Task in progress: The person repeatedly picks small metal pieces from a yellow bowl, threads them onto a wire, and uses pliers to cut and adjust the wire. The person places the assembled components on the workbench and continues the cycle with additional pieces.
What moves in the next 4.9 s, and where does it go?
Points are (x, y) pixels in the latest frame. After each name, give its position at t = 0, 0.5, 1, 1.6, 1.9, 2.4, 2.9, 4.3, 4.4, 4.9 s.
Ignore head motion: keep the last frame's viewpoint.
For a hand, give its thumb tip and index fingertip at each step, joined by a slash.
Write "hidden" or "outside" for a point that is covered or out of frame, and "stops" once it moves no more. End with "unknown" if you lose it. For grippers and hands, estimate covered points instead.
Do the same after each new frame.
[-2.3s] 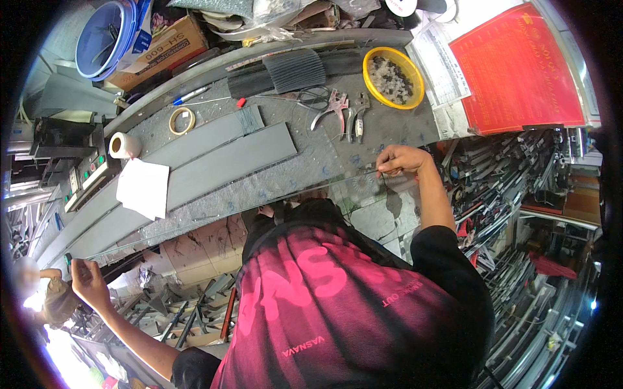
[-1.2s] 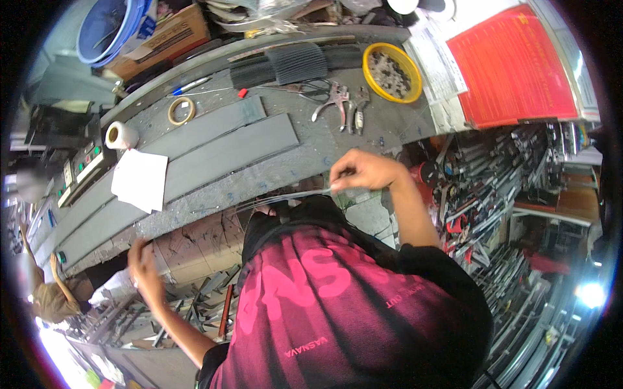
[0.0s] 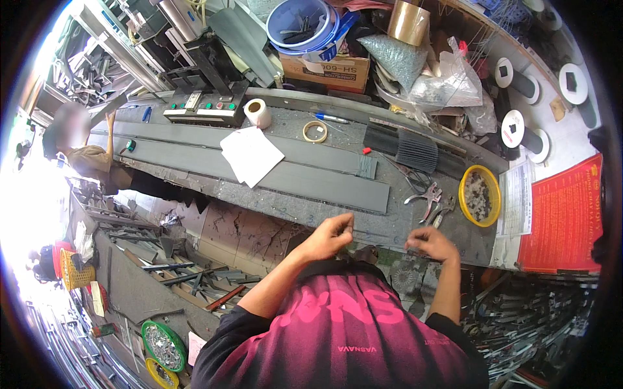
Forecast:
thin grey wire strands: (378, 238) (355, 227) (321, 224) (305, 231) (276, 236) (315, 245) (349, 235) (357, 227) (356, 228) (341, 227)
left hand: (350, 232)/(345, 235) (303, 201)/(296, 205) (223, 168)/(220, 173) (105, 147)/(111, 139) (103, 169)/(105, 166) (114, 177)/(116, 178) (273, 220)/(274, 209) (307, 193)/(309, 196) (294, 186)/(297, 187) (254, 178)/(255, 178)
right hand: (407, 245)/(406, 250) (407, 252)/(404, 260) (393, 266)/(390, 274) (437, 262)/(433, 268) (402, 267)/(399, 274) (455, 263)/(452, 270) (388, 254)/(386, 256) (407, 253)/(401, 260) (414, 250)/(408, 256) (412, 255)/(407, 261)

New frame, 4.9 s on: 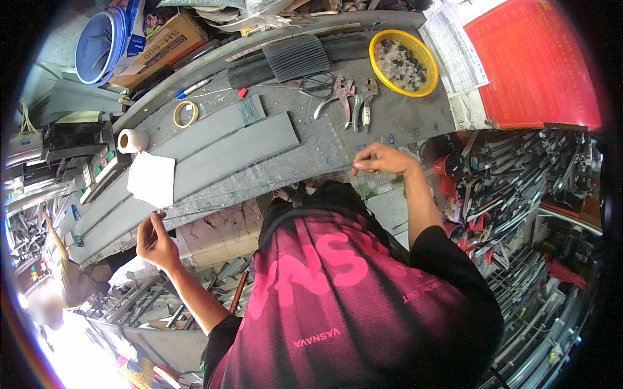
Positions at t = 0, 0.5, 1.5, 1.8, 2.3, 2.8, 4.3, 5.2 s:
thin grey wire strands: (255, 195) (239, 207) (285, 193) (302, 180) (339, 163) (337, 172) (331, 160) (334, 164)
left hand: (154, 214)/(157, 211) (130, 239)/(130, 236) (193, 267)/(186, 268) (265, 198)/(261, 181) (335, 170)/(335, 168) (282, 175)/(284, 174) (328, 130)/(334, 128) (345, 123)/(349, 127)
right hand: (354, 170)/(354, 178) (349, 183)/(349, 189) (375, 151)/(375, 146) (339, 169)/(337, 163) (349, 162)/(345, 154) (377, 151)/(371, 150) (331, 189)/(334, 185) (327, 199)/(326, 193)

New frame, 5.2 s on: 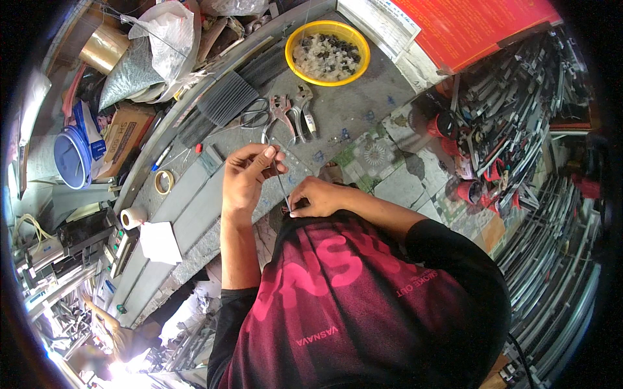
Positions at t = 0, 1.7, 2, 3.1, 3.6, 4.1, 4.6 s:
thin grey wire strands: (282, 187) (264, 151) (271, 140) (288, 141) (296, 146) (294, 154) (299, 162)
black-handled scissors: (243, 120) (362, 161) (331, 157) (328, 157) (334, 160) (330, 165) (327, 164)
left hand: (268, 151)/(274, 152) (265, 175)/(264, 170) (270, 161)/(270, 160) (290, 159)/(286, 152) (298, 161)/(293, 153) (299, 172)/(294, 163) (299, 176)/(296, 168)
right hand: (295, 218)/(295, 211) (370, 192)/(367, 169) (336, 194)/(342, 170) (369, 188)/(324, 177) (392, 175)/(331, 188) (392, 179)/(327, 194) (381, 175)/(323, 187)

